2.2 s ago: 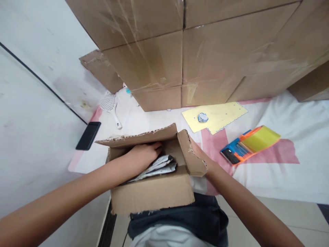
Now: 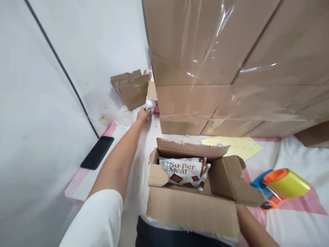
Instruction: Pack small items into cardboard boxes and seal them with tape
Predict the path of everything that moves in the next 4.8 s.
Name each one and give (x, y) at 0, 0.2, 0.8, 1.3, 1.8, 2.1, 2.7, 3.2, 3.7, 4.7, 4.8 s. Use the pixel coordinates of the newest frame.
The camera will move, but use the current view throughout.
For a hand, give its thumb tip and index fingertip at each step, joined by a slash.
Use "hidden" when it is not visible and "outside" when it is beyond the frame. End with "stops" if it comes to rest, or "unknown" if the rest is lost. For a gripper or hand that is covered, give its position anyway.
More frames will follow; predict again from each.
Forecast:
small cardboard box: hidden hidden hidden (182, 174) (183, 162) (183, 160) (186, 165) (189, 166) (187, 163) (184, 166) (181, 166)
orange and blue tape dispenser with yellow tape: (280, 187) (280, 187) (280, 187) (280, 187) (280, 187) (280, 187) (280, 187) (280, 187) (280, 187) (256, 191) (255, 192)
white Super Meal snack packet: (184, 172) (184, 172) (190, 175) (209, 194) (209, 194) (209, 194) hidden hidden hidden hidden hidden
left hand: (150, 110)/(148, 111) (148, 111)/(148, 113) (179, 170)/(180, 170) (168, 211)/(162, 160) (159, 173)/(148, 156) (160, 166)/(149, 151) (163, 176)/(155, 154) (168, 181)/(182, 171) (199, 192)/(189, 168) (221, 214)/(212, 191) (242, 228)/(236, 212)

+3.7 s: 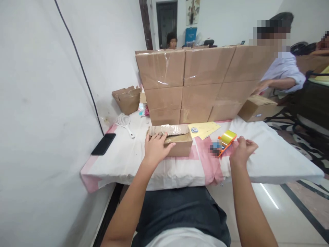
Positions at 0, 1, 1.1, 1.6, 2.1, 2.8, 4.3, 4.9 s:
orange and blue tape dispenser with yellow tape: (224, 143) (213, 145) (212, 146) (212, 145) (211, 146) (211, 146) stops
left hand: (173, 142)/(168, 133) (181, 143)/(177, 135) (194, 151)/(193, 148) (209, 150)/(210, 152) (211, 159)/(209, 159) (210, 165)/(208, 163) (210, 175)/(208, 174) (212, 178)/(208, 178)
right hand: (240, 135)/(245, 138) (223, 133)/(211, 138) (223, 133)/(211, 139) (223, 133)/(211, 140) (221, 133)/(212, 139) (220, 132)/(213, 140) (219, 132)/(213, 140) (209, 137)/(209, 138)

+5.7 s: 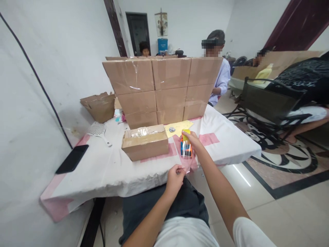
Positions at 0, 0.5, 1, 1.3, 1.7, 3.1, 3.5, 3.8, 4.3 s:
orange and blue tape dispenser with yellow tape: (186, 143) (198, 151) (252, 142) (194, 134) stops
strip of clear tape: hidden hidden (171, 180) (160, 167) (151, 166) (147, 162) (145, 153) (145, 142) (145, 136)
left hand: (187, 170)/(185, 170) (189, 171)/(189, 172) (167, 180)/(168, 181) (161, 170)/(157, 161) (153, 166)/(147, 158) (149, 168)/(150, 167) (145, 158)/(146, 160) (144, 148)/(145, 149) (143, 141)/(140, 136)
right hand: (181, 131)/(183, 134) (199, 133)/(197, 141) (242, 127)/(238, 124) (191, 122)/(191, 126) (196, 137)/(195, 140) (148, 157)/(146, 157) (145, 147)/(146, 146) (143, 137)/(146, 138) (144, 130)/(145, 131)

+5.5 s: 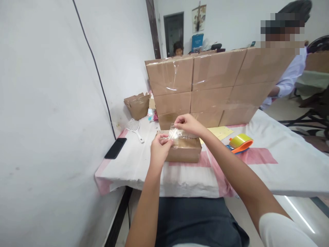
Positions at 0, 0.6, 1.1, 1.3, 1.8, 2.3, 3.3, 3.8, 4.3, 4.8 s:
left hand: (174, 140)/(169, 137) (169, 142)/(167, 144) (164, 142)/(158, 138) (159, 140)/(156, 137) (170, 142)/(168, 137) (177, 146)/(179, 142) (176, 148)/(179, 143) (178, 148)/(179, 142) (179, 148)/(178, 141) (179, 150)/(175, 148)
right hand: (175, 126)/(176, 127) (176, 127)/(177, 132) (179, 122)/(180, 125) (177, 127)/(178, 129) (177, 129)/(176, 130) (176, 129)/(176, 130) (174, 130)/(174, 130) (172, 135)/(176, 136) (174, 133)/(180, 135) (185, 128)/(186, 132)

